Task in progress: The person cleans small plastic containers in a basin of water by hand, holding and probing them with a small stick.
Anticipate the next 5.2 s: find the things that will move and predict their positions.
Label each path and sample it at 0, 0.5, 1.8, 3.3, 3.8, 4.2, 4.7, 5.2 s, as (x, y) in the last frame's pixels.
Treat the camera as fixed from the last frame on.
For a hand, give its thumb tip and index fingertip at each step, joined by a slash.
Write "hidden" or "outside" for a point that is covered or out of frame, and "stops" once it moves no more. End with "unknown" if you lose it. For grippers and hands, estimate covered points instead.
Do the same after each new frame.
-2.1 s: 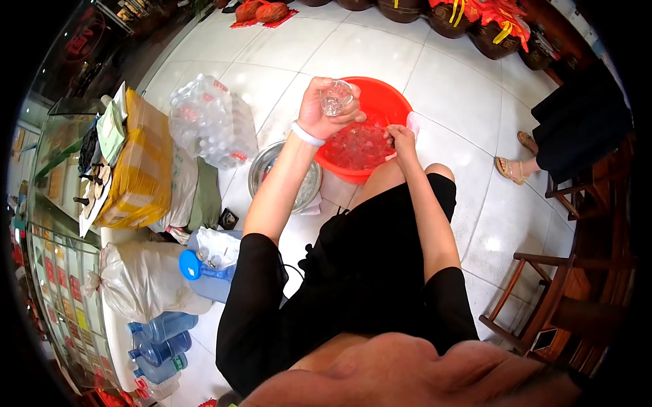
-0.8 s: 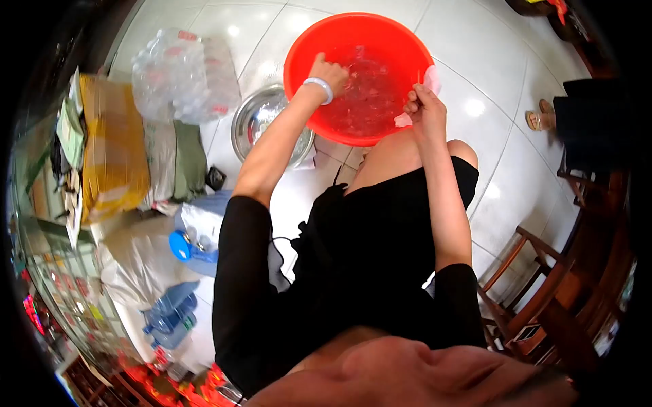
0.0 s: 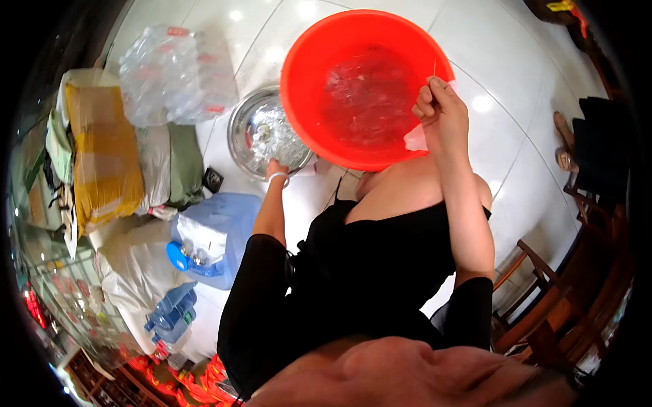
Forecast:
thin wooden toothpick: (435, 69) hidden (538, 103) (507, 88) (502, 85) (501, 89) (495, 87) (486, 88)
small clear cup: hidden hidden hidden (369, 98) (369, 85) (367, 87) (356, 99) (347, 109)
left hand: (286, 167)/(277, 163) (254, 127)/(250, 122) (371, 89)/(371, 84) (370, 110)/(369, 93) (377, 100)/(375, 89) (377, 96)/(374, 85) (346, 120)/(347, 105) (348, 109)/(348, 95)
right hand: (434, 81)/(427, 82) (540, 148)/(532, 157) (532, 112)/(527, 111) (503, 98)/(495, 97) (498, 96)/(490, 96) (497, 99)/(489, 100) (489, 98)/(481, 98) (484, 99)/(475, 99)

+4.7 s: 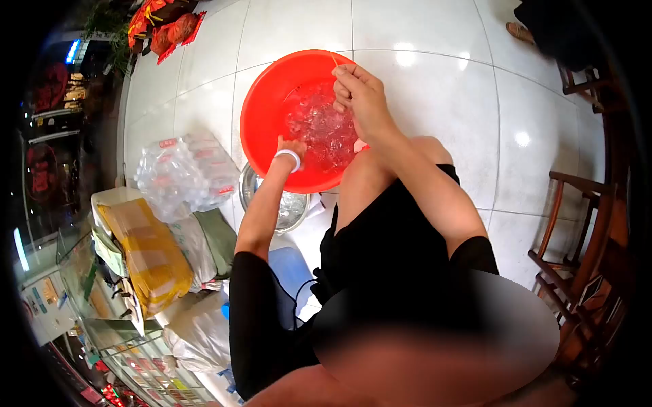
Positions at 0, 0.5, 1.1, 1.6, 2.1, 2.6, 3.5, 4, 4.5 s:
thin wooden toothpick: (335, 61) (330, 69) (331, 67) (326, 73) (328, 69) (328, 71) (321, 76) (317, 76) (316, 77)
small clear cup: (297, 137) (302, 146) (289, 126) (278, 131) hidden hidden (282, 129) (278, 133) (282, 137)
left hand: (301, 156)/(299, 144) (302, 146)/(298, 135) (285, 113)/(296, 121) (266, 114)/(293, 129) (307, 158)/(299, 146) (311, 154)/(305, 143) (265, 115)/(291, 114) (265, 124)/(290, 114) (268, 123)/(291, 117)
right hand: (337, 74)/(333, 80) (333, 79)/(330, 85) (334, 75)/(330, 80) (331, 82)/(328, 86) (332, 79)/(330, 83) (330, 84)/(328, 90) (327, 84)/(324, 88) stops

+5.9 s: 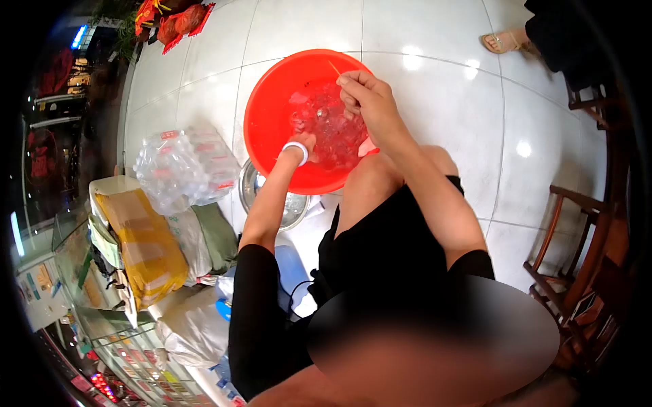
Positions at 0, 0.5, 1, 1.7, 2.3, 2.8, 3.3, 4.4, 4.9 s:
thin wooden toothpick: (335, 69) (338, 72) (337, 80) (333, 75) (335, 80) (332, 79) (330, 78) (325, 81) (325, 81)
small clear cup: hidden hidden hidden (299, 118) (281, 145) (291, 156) (292, 146) (284, 137) (291, 128)
left hand: (314, 158)/(311, 140) (316, 151)/(314, 141) (313, 145)/(313, 134) (300, 120)/(305, 116) (272, 131)/(295, 141) (277, 134)/(304, 160) (275, 135)/(306, 130) (270, 134)/(297, 127) (268, 132)/(303, 115)

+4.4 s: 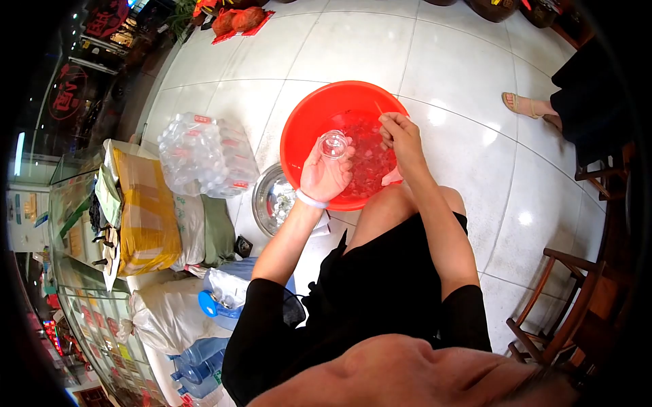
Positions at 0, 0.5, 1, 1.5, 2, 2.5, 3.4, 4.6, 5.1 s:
thin wooden toothpick: (379, 109) (380, 108) (378, 108) (377, 108) (378, 108) (383, 112) (377, 112) hidden (355, 122)
small clear cup: (333, 144) (340, 139) (341, 140) (339, 139) (337, 162) (330, 149) (313, 151) hidden hidden
left hand: (320, 139)/(348, 139) (320, 137)/(354, 131) (320, 137)/(354, 132) (320, 137)/(354, 135) (343, 166)/(342, 156) (325, 157)/(337, 150) (299, 143)/(318, 136) (301, 230)/(293, 223) (287, 213)/(283, 210)
right hand: (383, 117)/(381, 122) (383, 115)/(381, 121) (382, 116)/(380, 121) (382, 116)/(378, 121) (382, 117)/(380, 122) (385, 118)/(383, 123) (380, 119)/(380, 127) (363, 131)/(363, 134) (361, 127)/(360, 131)

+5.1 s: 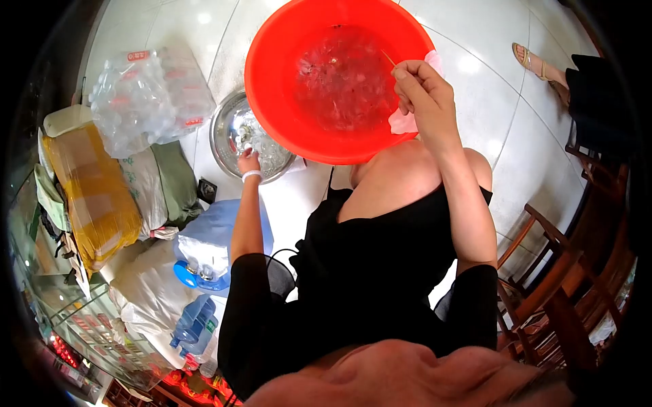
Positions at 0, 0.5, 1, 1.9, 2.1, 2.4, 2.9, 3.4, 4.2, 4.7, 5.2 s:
thin wooden toothpick: (389, 59) (346, 111) (349, 113) (336, 107) (324, 121) (325, 124) (399, 97) (389, 87) (439, 51) (418, 46) (369, 85)
small clear cup: hidden hidden hidden hidden hidden hidden hidden hidden (345, 106) (357, 114) (348, 103)
left hand: (255, 151)/(249, 147) (332, 80)/(333, 72) (367, 58)/(367, 50) (348, 27)/(352, 24) (349, 23)/(354, 19) (373, 42)/(373, 31) (359, 55)/(360, 51) (351, 58)/(352, 51) (330, 85)/(354, 92) (348, 106)/(369, 88) (338, 109)/(341, 77)
right hand: (400, 71)/(394, 73) (364, 114)/(350, 115) (365, 123)/(346, 119) (349, 117)/(331, 114) (340, 131)/(324, 129) (340, 132)/(325, 128) (415, 111)/(397, 105) (407, 101)/(389, 97) (443, 66)/(432, 61) (431, 63)/(417, 58) (393, 86)/(382, 82)

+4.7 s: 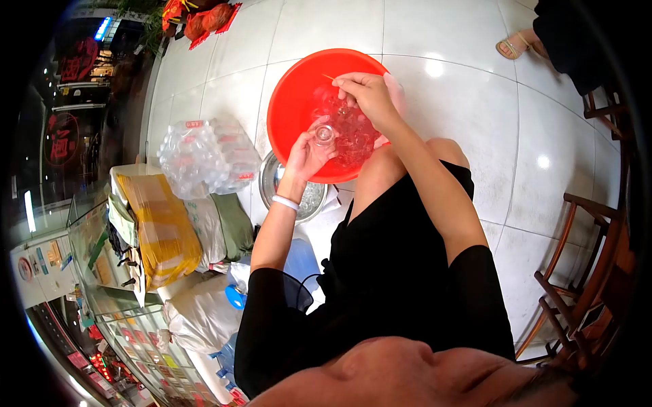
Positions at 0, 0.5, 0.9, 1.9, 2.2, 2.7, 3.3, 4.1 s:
thin wooden toothpick: (328, 76) (314, 113) (312, 126) (322, 85) (326, 80) (325, 77) (328, 81) (338, 81)
small clear cup: (324, 135) (313, 129) (306, 129) (334, 130) (330, 108) hidden hidden hidden
left hand: (313, 131)/(329, 117) (304, 133)/(307, 115) (301, 135)/(298, 118) (344, 133)/(338, 128) (341, 115)/(339, 107) (330, 138)/(325, 128) (338, 168)/(330, 164) (339, 150)/(342, 140)
right hand: (340, 82)/(333, 83) (327, 107)/(324, 108) (322, 125)/(321, 128) (334, 87)/(331, 87) (341, 84)/(337, 84) (340, 82)/(337, 83) (342, 89)/(341, 90) (348, 84)/(344, 86)

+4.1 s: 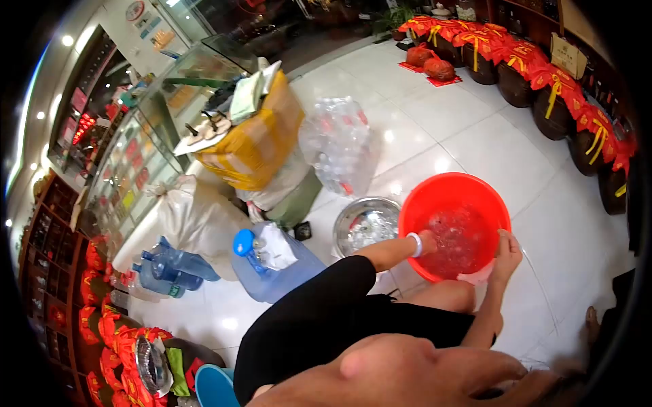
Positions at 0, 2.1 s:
left hand: (435, 254)/(442, 250) (471, 228)/(473, 224)

